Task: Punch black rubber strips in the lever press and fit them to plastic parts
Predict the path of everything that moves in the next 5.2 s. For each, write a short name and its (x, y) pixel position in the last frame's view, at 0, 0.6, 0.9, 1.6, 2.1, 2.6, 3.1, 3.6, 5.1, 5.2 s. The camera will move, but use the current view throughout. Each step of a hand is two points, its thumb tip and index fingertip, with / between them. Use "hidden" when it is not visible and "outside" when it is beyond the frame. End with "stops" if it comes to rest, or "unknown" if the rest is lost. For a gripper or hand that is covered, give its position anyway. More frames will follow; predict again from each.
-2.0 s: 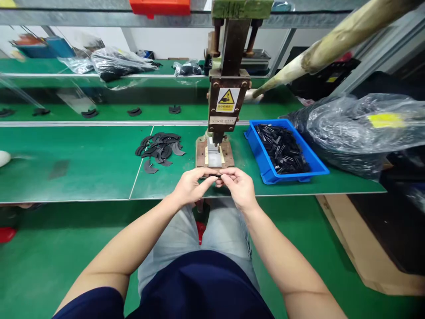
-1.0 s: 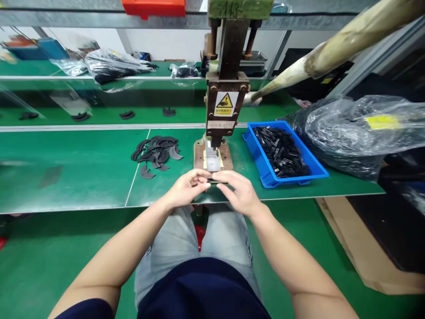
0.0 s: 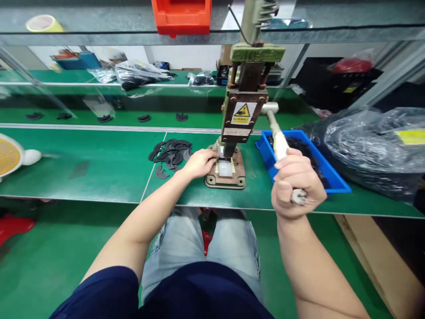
curved black rubber strip: hidden (196, 153) (201, 148) (208, 150) (218, 160) (225, 160) stops
curved black rubber strip: (161, 174) (161, 174) (161, 174) (161, 174) (161, 174) (161, 174) (158, 173) (157, 171) (215, 155) (215, 156)
left hand: (212, 158)/(216, 157) (195, 161)/(189, 151) (198, 151)/(197, 149) (209, 143)/(203, 149) (223, 157)/(218, 157) (223, 160)/(221, 160) (156, 175)/(161, 165) (160, 175)/(155, 173) (219, 157)/(211, 159) (220, 158)/(211, 158)

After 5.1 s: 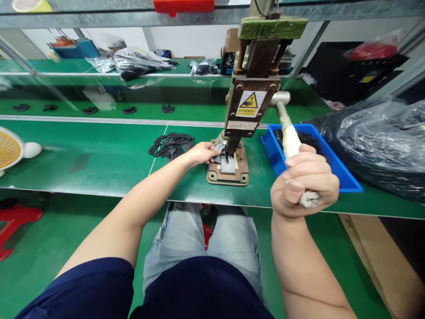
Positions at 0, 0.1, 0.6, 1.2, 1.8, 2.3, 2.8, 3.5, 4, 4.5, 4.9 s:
long pale press lever: (291, 140) (291, 141) (292, 138) (371, 58) stops
black plastic clip: (228, 155) (228, 155) (228, 155) (221, 164) (225, 184) (221, 188) (225, 182) (191, 114) stops
curved black rubber strip: (226, 157) (226, 157) (226, 157) (219, 164) (214, 178) (215, 179) (217, 183) (189, 113) stops
curved black rubber strip: (218, 151) (218, 152) (218, 155) (200, 169) (200, 184) (205, 193) (205, 182) (189, 113) stops
left hand: (222, 153)/(214, 154) (223, 153)/(214, 154) (221, 153)/(216, 156) (218, 160)/(205, 166) (220, 172)/(205, 174) (218, 178)/(208, 185) (214, 171)/(203, 177) (195, 133)/(194, 142) (164, 160)/(168, 171) (166, 163)/(170, 173) (188, 172)/(185, 170)
right hand: (290, 181)/(290, 186) (290, 181)/(289, 186) (294, 179)/(295, 180) (237, 168)/(242, 156) (220, 182)/(218, 178) (220, 187)/(219, 185) (227, 185)/(225, 176) (303, 172)/(301, 166) (293, 169)/(292, 166) unknown

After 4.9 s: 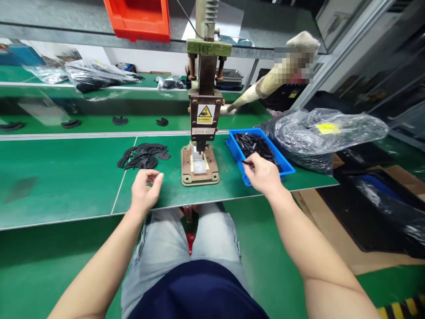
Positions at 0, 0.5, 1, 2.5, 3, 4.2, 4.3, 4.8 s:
long pale press lever: (267, 85) (267, 85) (267, 85) (236, 137) stops
black plastic clip: (247, 163) (199, 190) (199, 187) (198, 155) stops
curved black rubber strip: hidden hidden hidden (151, 169) (157, 170) (152, 179) (151, 179) (162, 161)
left hand: (163, 175)/(159, 174) (200, 197)/(201, 190) (200, 192)/(195, 190) (145, 174)/(154, 168) (153, 176)/(162, 175) (148, 184)/(153, 178) (149, 183)/(150, 180) (169, 162)/(159, 164)
right hand: (245, 165)/(245, 164) (204, 192)/(203, 189) (204, 191)/(201, 185) (235, 163)/(239, 168) stops

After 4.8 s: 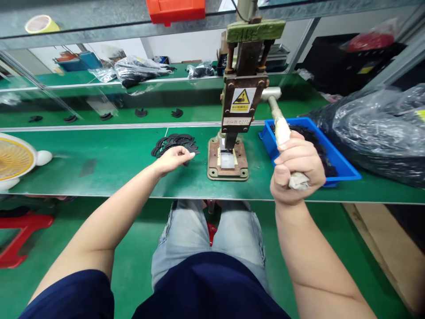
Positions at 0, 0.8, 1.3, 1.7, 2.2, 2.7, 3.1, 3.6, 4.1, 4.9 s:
curved black rubber strip: (191, 156) (225, 153) stops
curved black rubber strip: hidden hidden (173, 160) (173, 159) (180, 164) (181, 165) (183, 166) (195, 158) (217, 152) (218, 150)
left hand: (197, 156)/(187, 158) (230, 148)/(220, 150) (226, 151)/(222, 152) (171, 159)/(166, 162) (178, 165)/(172, 163) unknown

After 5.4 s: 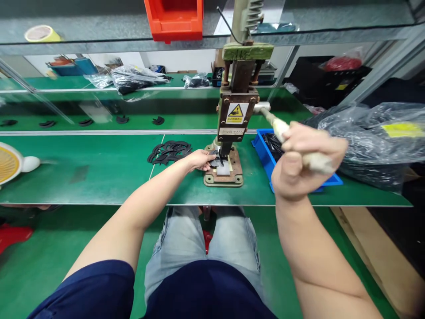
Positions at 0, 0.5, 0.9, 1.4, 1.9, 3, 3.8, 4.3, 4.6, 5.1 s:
long pale press lever: (282, 129) (318, 78) (318, 78) (318, 78) (318, 78) (318, 78) (318, 78) (318, 78) (318, 78) (322, 90)
black plastic clip: (222, 158) (216, 166) (223, 185) (219, 187) (217, 193) (171, 121) stops
curved black rubber strip: (221, 159) (213, 166) (219, 184) (212, 186) (211, 181) (171, 120) stops
curved black rubber strip: (214, 159) (197, 168) (198, 192) (201, 189) (205, 192) (171, 120) stops
black plastic clip: hidden hidden hidden hidden hidden (285, 164) (248, 175) (222, 199) (223, 186) (221, 158)
left hand: (218, 156)/(211, 160) (210, 162)/(199, 169) (220, 179)/(206, 184) (218, 178)/(202, 181) (216, 181)/(206, 177) (171, 158)/(173, 170) (198, 180)/(197, 173) (221, 204)/(224, 198) (216, 188)/(218, 186) (215, 161)/(220, 160)
right hand: (288, 154)/(294, 145) (231, 168)/(234, 158) (214, 185)/(217, 181) (216, 186)/(215, 185) (216, 190)/(214, 187) (282, 175)/(283, 165) (254, 176)/(254, 171) (227, 200)/(225, 196) (234, 188)/(233, 180) (389, 54)/(321, 62)

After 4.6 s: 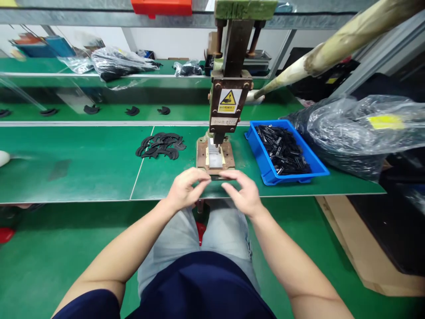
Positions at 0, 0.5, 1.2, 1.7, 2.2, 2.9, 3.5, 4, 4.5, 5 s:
long pale press lever: (319, 58) (322, 72) (265, 129) stops
black plastic clip: (216, 178) (215, 150) stops
curved black rubber strip: hidden hidden (158, 148) (172, 151) (179, 142) (197, 155) (213, 147) (214, 148) stops
left hand: (209, 180)/(211, 179) (208, 153)/(214, 152) (164, 151)/(164, 146) (171, 153)/(176, 148) (178, 146)/(179, 145) (195, 161)/(192, 161) (215, 148)/(208, 150) (217, 150)/(213, 150) (174, 143)/(176, 141) (174, 156)/(176, 150)
right hand: (228, 180)/(226, 172) (409, 17)/(326, 34) (260, 160)/(266, 168) stops

